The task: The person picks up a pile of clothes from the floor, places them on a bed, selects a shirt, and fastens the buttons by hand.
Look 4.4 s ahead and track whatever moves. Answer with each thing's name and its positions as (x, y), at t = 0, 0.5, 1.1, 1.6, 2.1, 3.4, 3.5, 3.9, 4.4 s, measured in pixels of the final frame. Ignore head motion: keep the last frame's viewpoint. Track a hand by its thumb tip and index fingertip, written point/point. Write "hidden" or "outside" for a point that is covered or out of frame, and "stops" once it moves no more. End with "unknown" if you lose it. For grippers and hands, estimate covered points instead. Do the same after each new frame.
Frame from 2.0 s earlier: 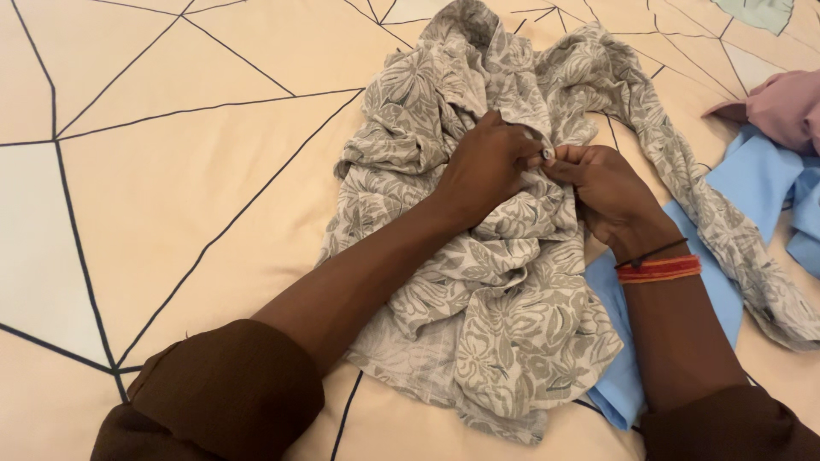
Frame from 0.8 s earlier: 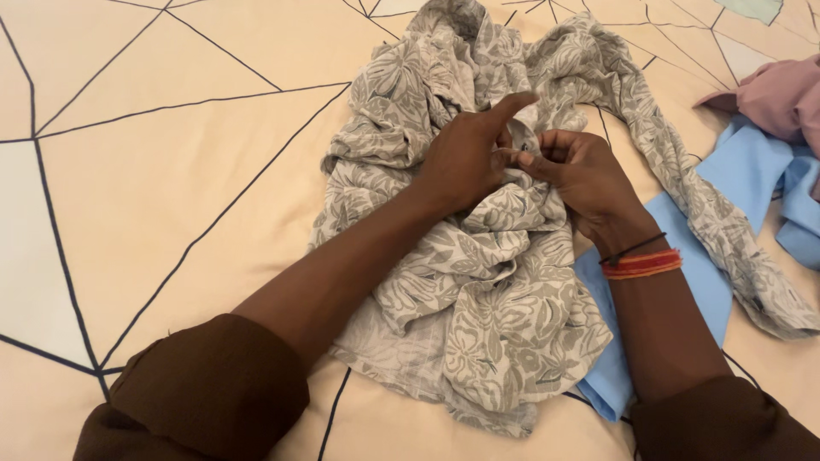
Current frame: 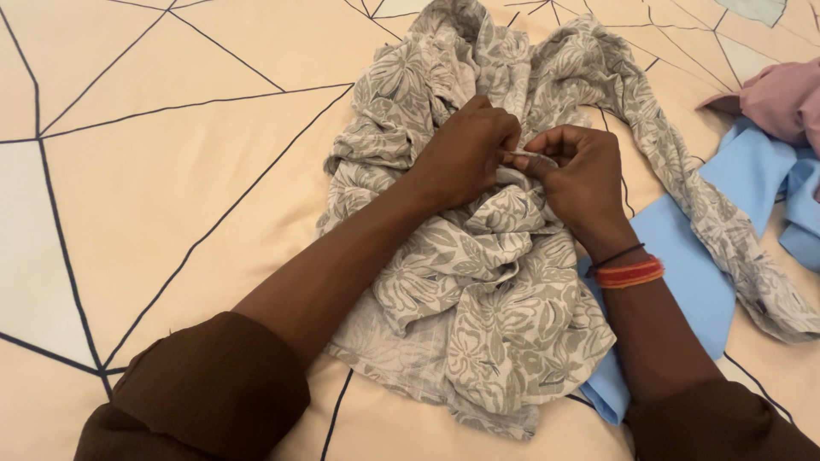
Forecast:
left hand: (509, 166)/(498, 152) (509, 151)/(510, 146) (505, 143)/(508, 138) (515, 150)/(509, 140) (516, 149)/(522, 140) (492, 179)/(501, 165) (499, 184)/(495, 167) (508, 128)/(510, 123) (529, 190)/(526, 162)
right hand: (520, 161)/(529, 155) (530, 149)/(539, 146) (531, 142)/(541, 142) (530, 146)/(537, 144) (537, 140)/(546, 146) (553, 169)/(561, 150) (539, 192)/(555, 168) (559, 156)/(583, 184) (557, 169)/(560, 186)

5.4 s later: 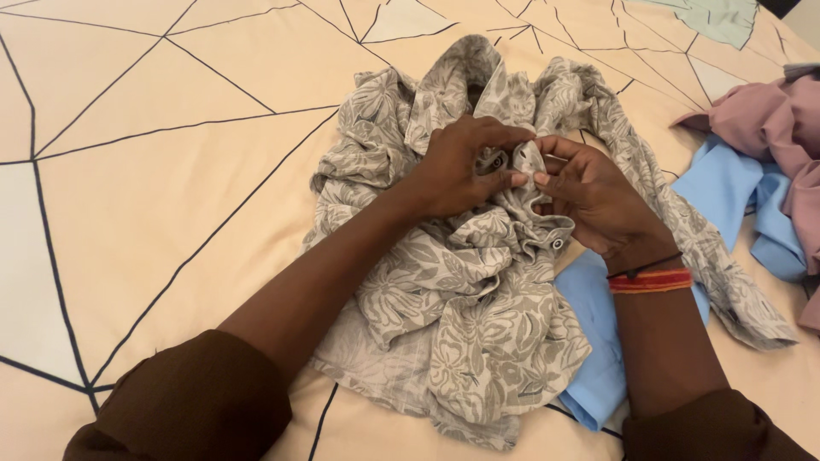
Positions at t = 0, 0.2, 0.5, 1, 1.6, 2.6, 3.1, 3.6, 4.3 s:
left hand: (525, 183)/(533, 134) (526, 197)/(537, 152) (523, 181)/(523, 125) (534, 157)/(525, 160) (479, 184)/(497, 160) (508, 155)/(506, 148) (497, 193)/(498, 175) (504, 155)/(496, 136) (493, 161)/(493, 156)
right hand: (537, 176)/(526, 153) (532, 166)/(521, 165) (533, 162)/(530, 177) (549, 153)/(532, 157) (554, 149)/(541, 155) (522, 172)/(529, 180) (529, 165)/(527, 175) (526, 158)/(522, 167) (512, 166)/(516, 175)

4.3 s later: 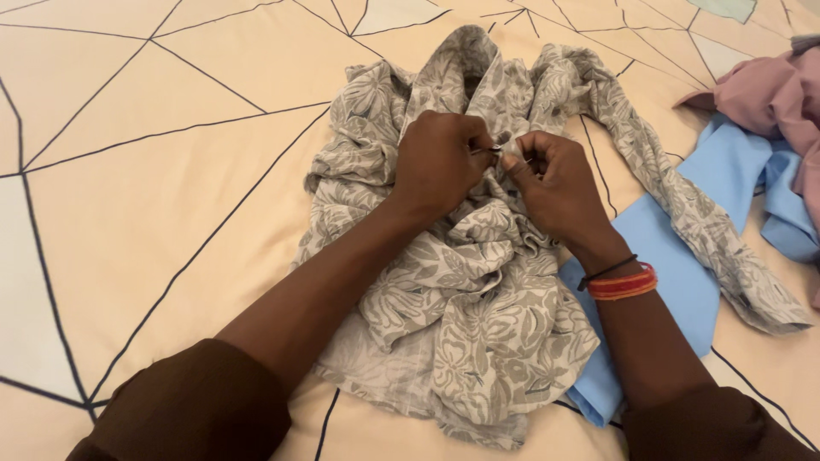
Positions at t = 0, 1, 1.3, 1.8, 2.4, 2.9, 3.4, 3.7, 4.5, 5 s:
left hand: (485, 155)/(484, 149) (493, 158)/(500, 148) (490, 158)/(491, 150) (489, 157)/(491, 151) (490, 184)/(508, 160) (485, 174)/(491, 166) (492, 172)/(487, 162) (491, 164)/(492, 164) (496, 159)/(492, 141) (497, 135)/(497, 152)
right hand: (504, 159)/(508, 168) (511, 153)/(510, 156) (510, 154)/(510, 156) (522, 152)/(514, 154) (510, 173)/(510, 170) (508, 175)/(505, 168) (511, 169)/(508, 166) (511, 164)/(508, 163) (519, 147)/(520, 152) (506, 148)/(513, 146)

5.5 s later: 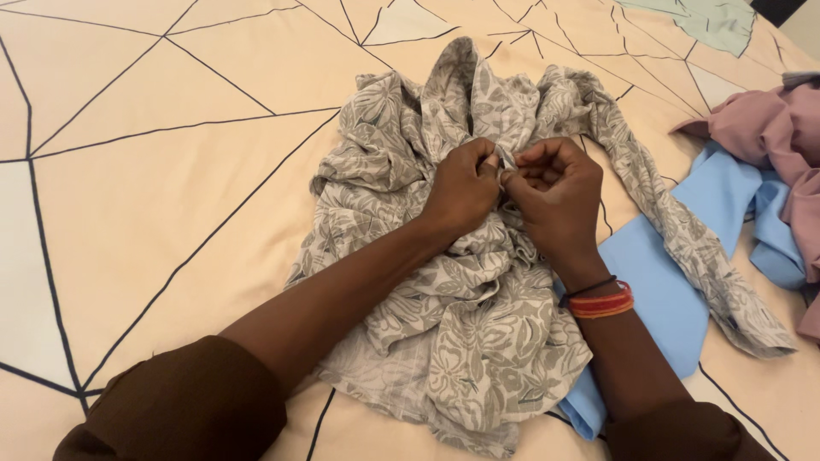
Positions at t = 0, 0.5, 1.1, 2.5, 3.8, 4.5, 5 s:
left hand: (496, 158)/(497, 171) (499, 152)/(498, 160) (500, 165)/(497, 168) (493, 157)/(495, 166) (505, 178)/(499, 183) (474, 189)/(480, 145) (463, 119)/(472, 103)
right hand: (508, 172)/(524, 159) (506, 165)/(506, 168) (510, 161)/(511, 170) (501, 166)/(507, 169) (516, 158)/(503, 183) (532, 187)/(530, 190) (568, 225)/(561, 234)

